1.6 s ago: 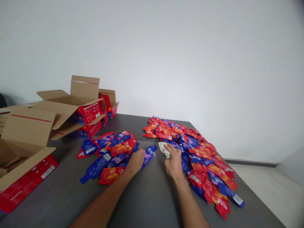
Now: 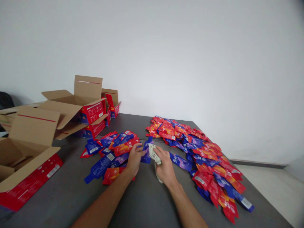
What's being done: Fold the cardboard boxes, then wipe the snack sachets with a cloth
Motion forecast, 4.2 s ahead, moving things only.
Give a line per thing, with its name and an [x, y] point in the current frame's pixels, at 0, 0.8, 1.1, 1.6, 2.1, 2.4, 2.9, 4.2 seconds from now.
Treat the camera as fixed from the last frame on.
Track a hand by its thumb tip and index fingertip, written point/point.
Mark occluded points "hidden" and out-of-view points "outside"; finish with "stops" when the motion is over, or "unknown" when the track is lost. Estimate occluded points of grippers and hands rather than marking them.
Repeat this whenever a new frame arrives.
pale green cloth: [155, 156] [155, 157] [154, 159] [167, 165] [164, 167] stops
blue snack sachet: [147, 152] [149, 157] [151, 150] [141, 148] hidden hidden hidden hidden
small pile of red and blue sachets: [114, 154] [114, 154] [114, 154] [114, 154] [114, 155] [112, 154] [112, 152] [125, 129]
left hand: [147, 152]/[144, 145] [148, 149]/[153, 150] [150, 152]/[153, 147] [141, 156]/[141, 146] [118, 153]/[118, 145] [106, 168]/[102, 145] [96, 180]/[105, 150] [122, 138]/[121, 128]
right hand: [160, 163]/[153, 149] [160, 165]/[151, 153] [163, 168]/[152, 158] [151, 177]/[149, 156] [123, 193]/[125, 157] [117, 187]/[123, 153] [116, 177]/[124, 149] [127, 137]/[134, 127]

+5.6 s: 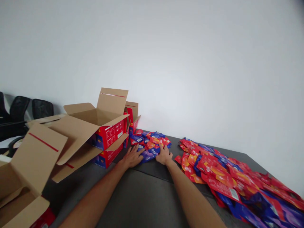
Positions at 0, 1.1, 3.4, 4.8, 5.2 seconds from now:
large pile of red and blue sachets: [231, 179] [231, 179] outside outside hidden
left hand: [143, 156]/[145, 148] [170, 192]/[170, 179] unknown
right hand: [157, 155]/[160, 144] [196, 207]/[187, 182] outside outside outside

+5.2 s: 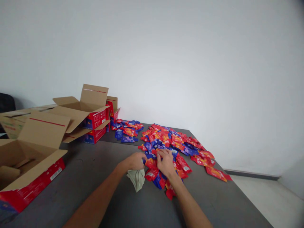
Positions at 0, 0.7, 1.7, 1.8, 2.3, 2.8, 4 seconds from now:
pale green cloth: [136, 177] [142, 164] [146, 162] [146, 161] [150, 164] [156, 167] [147, 167]
left hand: [142, 166]/[147, 160] [139, 153]/[143, 154] [145, 153]/[147, 153] [146, 153]/[147, 152] [150, 156]/[150, 153] [156, 155]/[157, 153] [140, 151]/[142, 146]
right hand: [159, 154]/[156, 153] [150, 159]/[146, 154] [160, 156]/[160, 149] [161, 156]/[160, 149] [165, 150]/[161, 148] [162, 152]/[160, 150] [169, 151]/[170, 149]

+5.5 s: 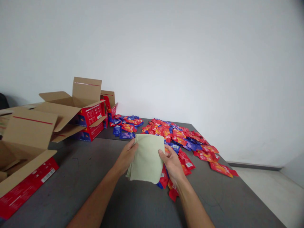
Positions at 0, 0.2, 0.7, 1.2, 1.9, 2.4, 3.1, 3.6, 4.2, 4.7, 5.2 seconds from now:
pale green cloth: [147, 158] [148, 162] [150, 159] [152, 173] [173, 152] [171, 153] [150, 157] [147, 156] [146, 159] [152, 155] [143, 166]
red snack sachet: hidden hidden hidden hidden [163, 174] [159, 166] [144, 158] [143, 159] [139, 158] [141, 160] [135, 154]
left hand: [140, 144]/[141, 139] [141, 147]/[136, 139] [141, 155]/[142, 154] [149, 166]/[152, 162] [161, 161]/[158, 164] [153, 164]/[154, 159] [146, 168]/[152, 148] [146, 168]/[150, 147] [142, 154]/[144, 147] [145, 156]/[145, 149] [136, 147]/[137, 146]
right hand: [160, 150]/[159, 144] [158, 152]/[162, 141] [159, 157]/[157, 154] [164, 149]/[162, 149] [175, 145]/[174, 142] [175, 145]/[176, 144] [154, 162]/[148, 150] [155, 165]/[144, 151] [153, 167]/[143, 155] [158, 163]/[150, 149] [149, 173]/[136, 162]

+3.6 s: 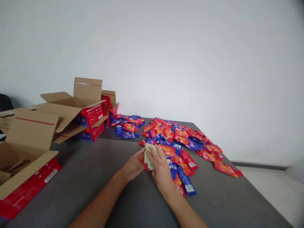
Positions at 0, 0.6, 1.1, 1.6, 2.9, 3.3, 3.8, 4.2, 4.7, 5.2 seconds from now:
pale green cloth: [150, 156] [148, 159] [155, 155] [145, 167] [144, 167] [165, 156] [163, 156] [161, 156] [150, 160] [154, 155]
red snack sachet: [145, 160] [139, 160] [136, 165] [131, 158] [134, 154] [126, 149] [115, 158] stops
red snack sachet: hidden hidden hidden hidden hidden [148, 158] [151, 160] [148, 158] [143, 155] [147, 164]
left hand: [149, 169]/[153, 148] [144, 155]/[147, 147] [147, 157]/[148, 149] [139, 147]/[139, 147] [142, 147]/[144, 143] [135, 151]/[135, 143] [149, 157]/[148, 156] unknown
right hand: [158, 165]/[147, 151] [156, 168]/[145, 155] [161, 164]/[152, 149] [151, 174]/[139, 163] [152, 174]/[138, 163] [169, 157]/[163, 145] [167, 160]/[160, 146] [166, 161]/[159, 147] [157, 167]/[147, 154] [160, 167]/[151, 149]

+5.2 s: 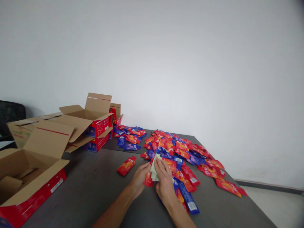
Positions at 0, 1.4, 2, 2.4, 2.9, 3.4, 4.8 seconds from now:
pale green cloth: [156, 168] [151, 173] [162, 168] [160, 167] [159, 168] [151, 174] [150, 177]
red snack sachet: [149, 176] [147, 167] [133, 156] [128, 165] stops
blue snack sachet: hidden hidden [148, 169] [151, 167] [145, 172] [149, 164] [150, 158]
left hand: [152, 164]/[155, 162] [148, 161]/[153, 161] [136, 158]/[135, 151] [148, 169]/[151, 166] [146, 173]/[146, 172] [148, 161]/[151, 159] [149, 162]/[148, 157]
right hand: [161, 180]/[154, 162] [156, 181]/[148, 167] [167, 175]/[160, 159] [166, 176]/[158, 160] [164, 175]/[156, 162] [158, 182]/[147, 167] [152, 179]/[146, 168]

